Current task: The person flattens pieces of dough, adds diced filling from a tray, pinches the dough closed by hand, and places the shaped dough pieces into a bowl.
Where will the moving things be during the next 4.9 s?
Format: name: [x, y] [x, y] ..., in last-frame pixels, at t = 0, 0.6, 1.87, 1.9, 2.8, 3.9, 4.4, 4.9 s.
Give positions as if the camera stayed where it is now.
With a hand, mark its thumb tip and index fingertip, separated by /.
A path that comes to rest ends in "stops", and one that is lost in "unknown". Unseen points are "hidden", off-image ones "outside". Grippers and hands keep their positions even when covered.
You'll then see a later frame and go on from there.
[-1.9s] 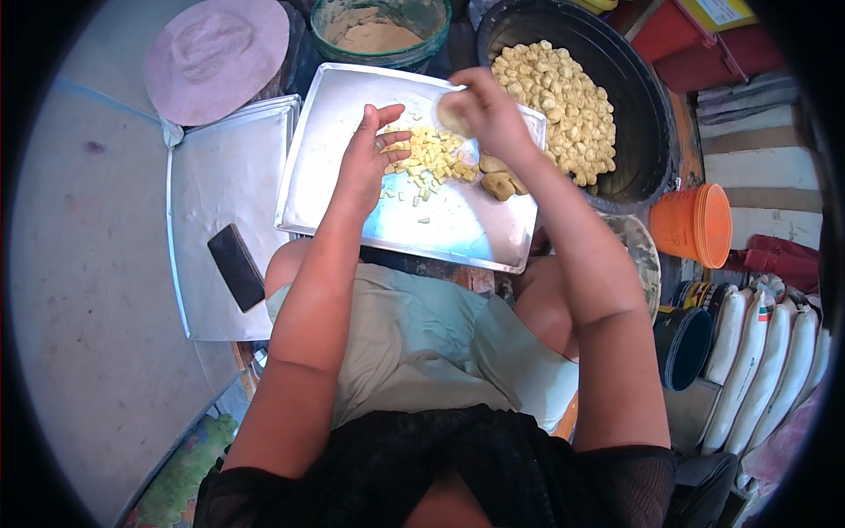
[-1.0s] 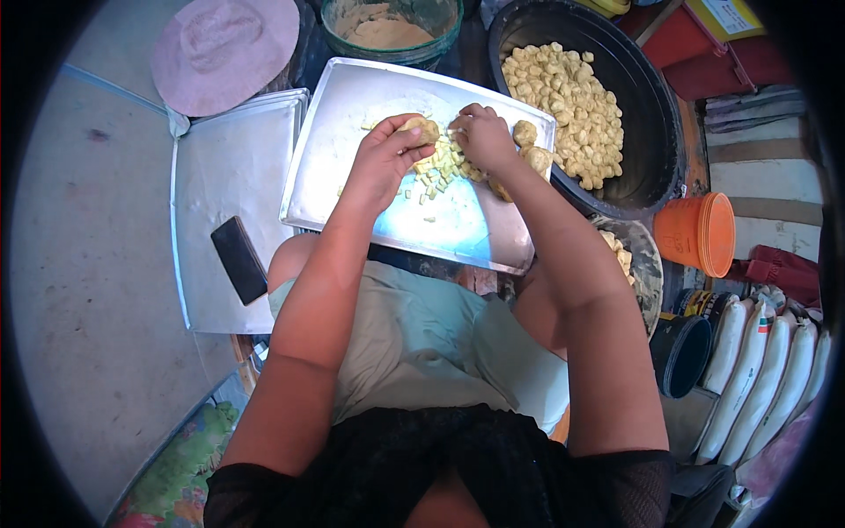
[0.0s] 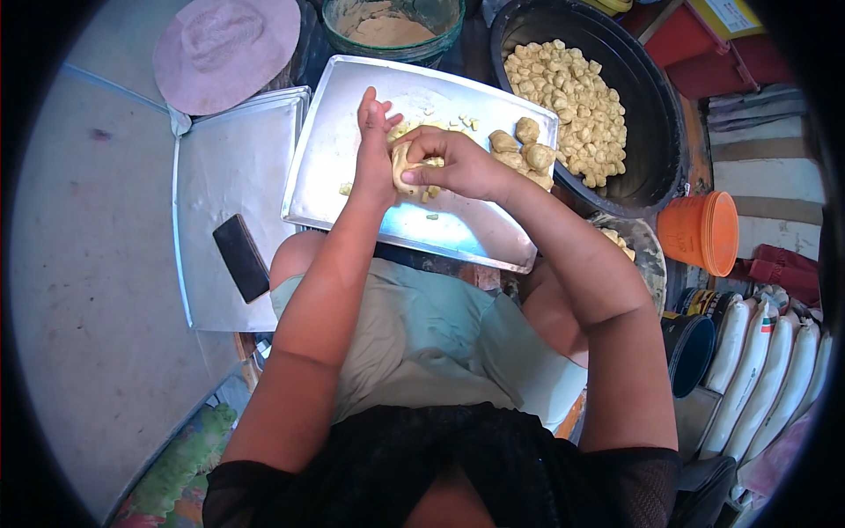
dough piece: [527, 129] [527, 130] [416, 133] [416, 132] [450, 129] hidden hidden hidden
dough piece: [503, 141] [503, 141] hidden hidden hidden [415, 127] [418, 123] [413, 129]
left hand: [368, 107]/[383, 96] [449, 163]/[442, 142] [414, 138]/[416, 114] [414, 138]/[415, 114] [373, 108]/[373, 89] [407, 124]/[410, 113] [412, 127]/[416, 108] [423, 130]/[411, 92]
right hand: [406, 177]/[405, 169] [528, 123]/[532, 105] [462, 116]/[467, 108] [462, 114]/[465, 106] [440, 140]/[446, 108] [467, 145]/[469, 134] [431, 123]/[430, 110] [417, 155]/[410, 127]

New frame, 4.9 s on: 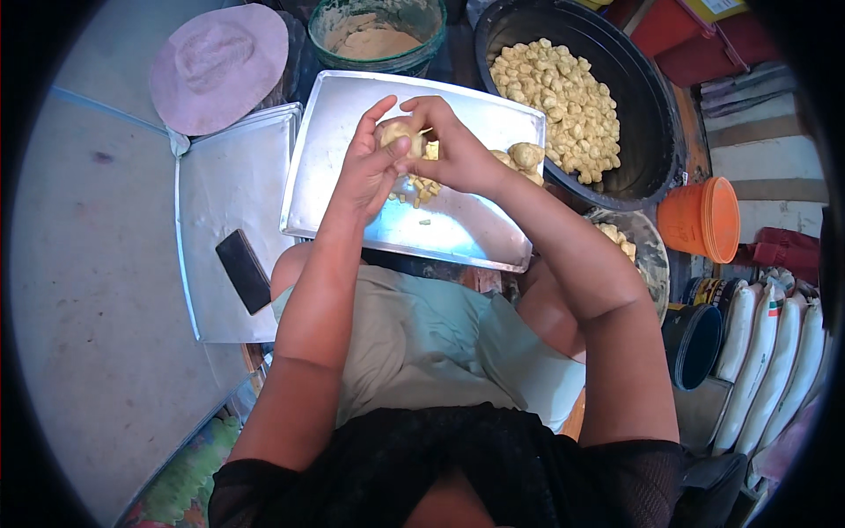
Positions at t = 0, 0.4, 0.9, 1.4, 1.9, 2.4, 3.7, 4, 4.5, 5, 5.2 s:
dough piece: [526, 154] [526, 154] [522, 150] [405, 150] [402, 144] [416, 139] hidden hidden hidden hidden hidden
dough piece: hidden hidden hidden hidden hidden [524, 148] [521, 151] [508, 133] [410, 131] [337, 116] [352, 119]
left hand: [406, 137]/[395, 101] [404, 134]/[405, 131] [405, 135]/[405, 126] [410, 136]/[421, 131] [405, 149]/[410, 126] [411, 139]/[418, 127] [386, 122]/[395, 120] [416, 141]/[420, 134] [399, 127]/[407, 120] [321, 116]/[321, 110] [343, 118]/[343, 109]
right hand: [403, 163]/[395, 135] [410, 153]/[401, 138] [519, 165]/[515, 144] [445, 151]/[445, 134] [451, 156]/[446, 148] [422, 128]/[422, 119] [530, 147]/[524, 126] [508, 124]/[505, 110] [423, 167]/[406, 147] [500, 129]/[493, 120] [458, 155]/[449, 146]

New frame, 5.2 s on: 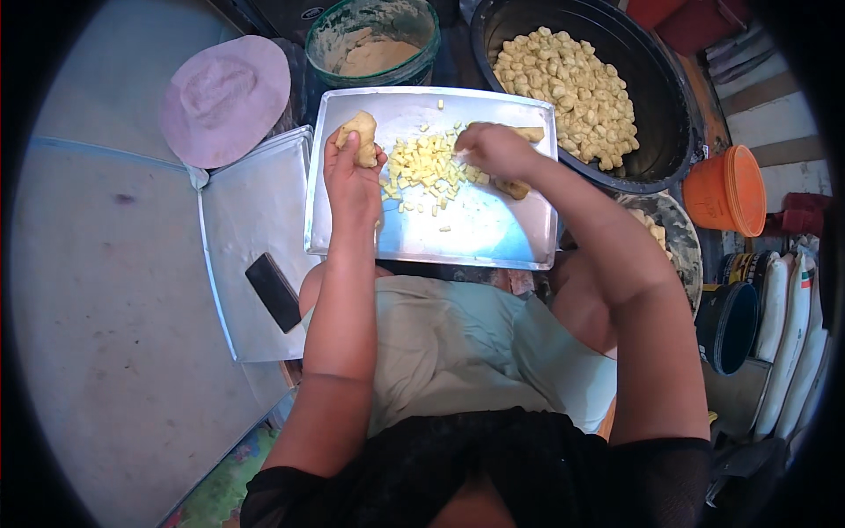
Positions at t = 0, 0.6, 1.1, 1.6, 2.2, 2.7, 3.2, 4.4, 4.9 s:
dough piece: [358, 136] [388, 137] [399, 145] [406, 146] [419, 179] [542, 80] hidden hidden hidden
dough piece: [482, 141] [482, 141] [482, 141] [482, 141] [482, 141] [482, 141] [478, 133] [423, 151] [412, 141]
left hand: [350, 136]/[350, 127] [387, 140]/[381, 125] [394, 145]/[397, 132] [403, 145]/[405, 135] [391, 139]/[391, 121] [374, 133]/[402, 128] [417, 148]/[424, 144] [424, 149]/[417, 139] [398, 142]/[404, 132]
right hand: [472, 158]/[461, 150] [444, 155]/[445, 149] [440, 141]/[442, 137] [437, 124]/[431, 113] [413, 200]/[413, 192] [540, 72]/[547, 61] [481, 136]/[473, 124] [486, 153]/[483, 143] [427, 147]/[425, 132]

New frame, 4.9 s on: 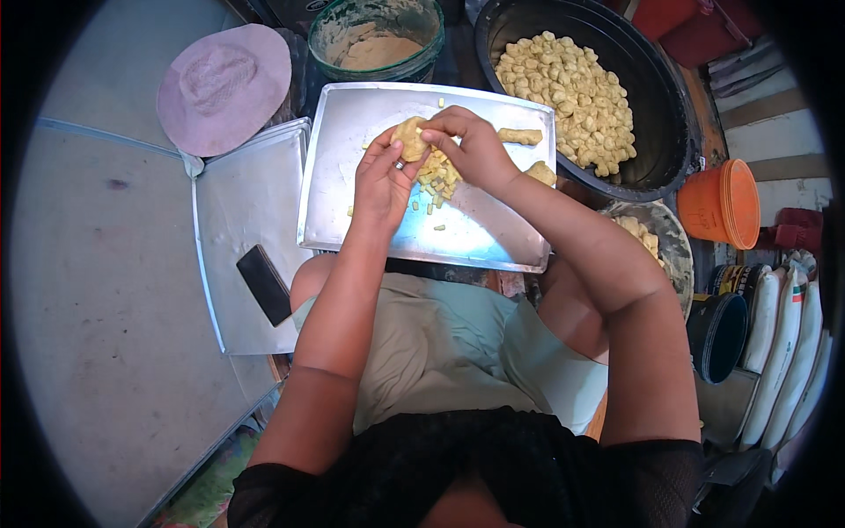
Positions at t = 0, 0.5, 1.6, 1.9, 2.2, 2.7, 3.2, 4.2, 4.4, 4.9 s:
elongated dough piece: [519, 136] [519, 136] [499, 126] [426, 151] [394, 146] [398, 146] [415, 146] [389, 193] [405, 172] [517, 85]
left hand: [395, 139]/[401, 128] [404, 140]/[410, 133] [393, 136]/[434, 136] [426, 150]/[436, 143] [393, 139]/[400, 133] [395, 139]/[404, 135] [414, 143]/[418, 135] [334, 140]/[343, 106] [368, 142]/[383, 114] [375, 270]/[384, 203]
right hand: [424, 145]/[423, 129] [421, 155]/[409, 134] [503, 136]/[503, 122] [447, 144]/[449, 134] [475, 180]/[483, 166] [484, 160]/[475, 153] [452, 135]/[455, 130] [395, 199]/[390, 187] [398, 177]/[400, 168] [520, 79]/[515, 76]

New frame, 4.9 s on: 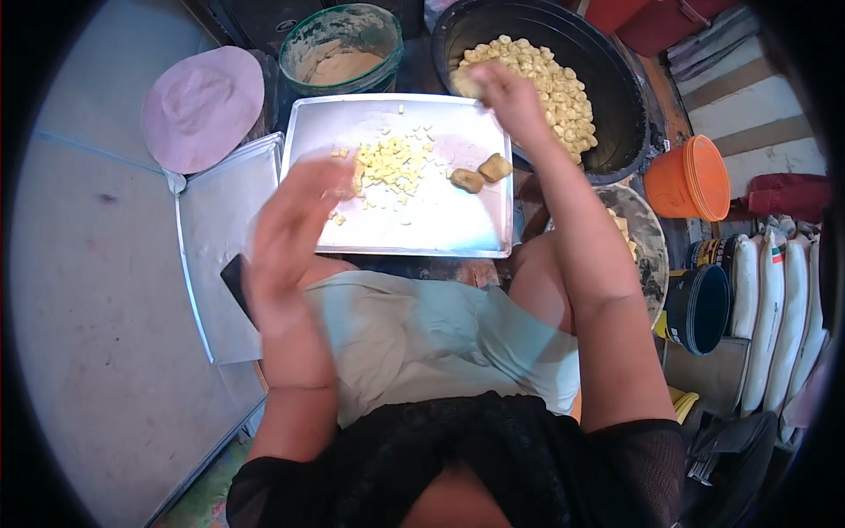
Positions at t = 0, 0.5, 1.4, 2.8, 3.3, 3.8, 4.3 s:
dough piece: [466, 180] [466, 180] [463, 174] [457, 190] [446, 195] [345, 180] [309, 157]
left hand: [343, 239]/[347, 180] outside outside unknown
right hand: [471, 77]/[467, 76] [486, 145]/[486, 115] [467, 189]/[465, 161] [462, 202]/[456, 178] [449, 207]/[440, 191] [368, 176]/[362, 167] [355, 218]/[350, 211]

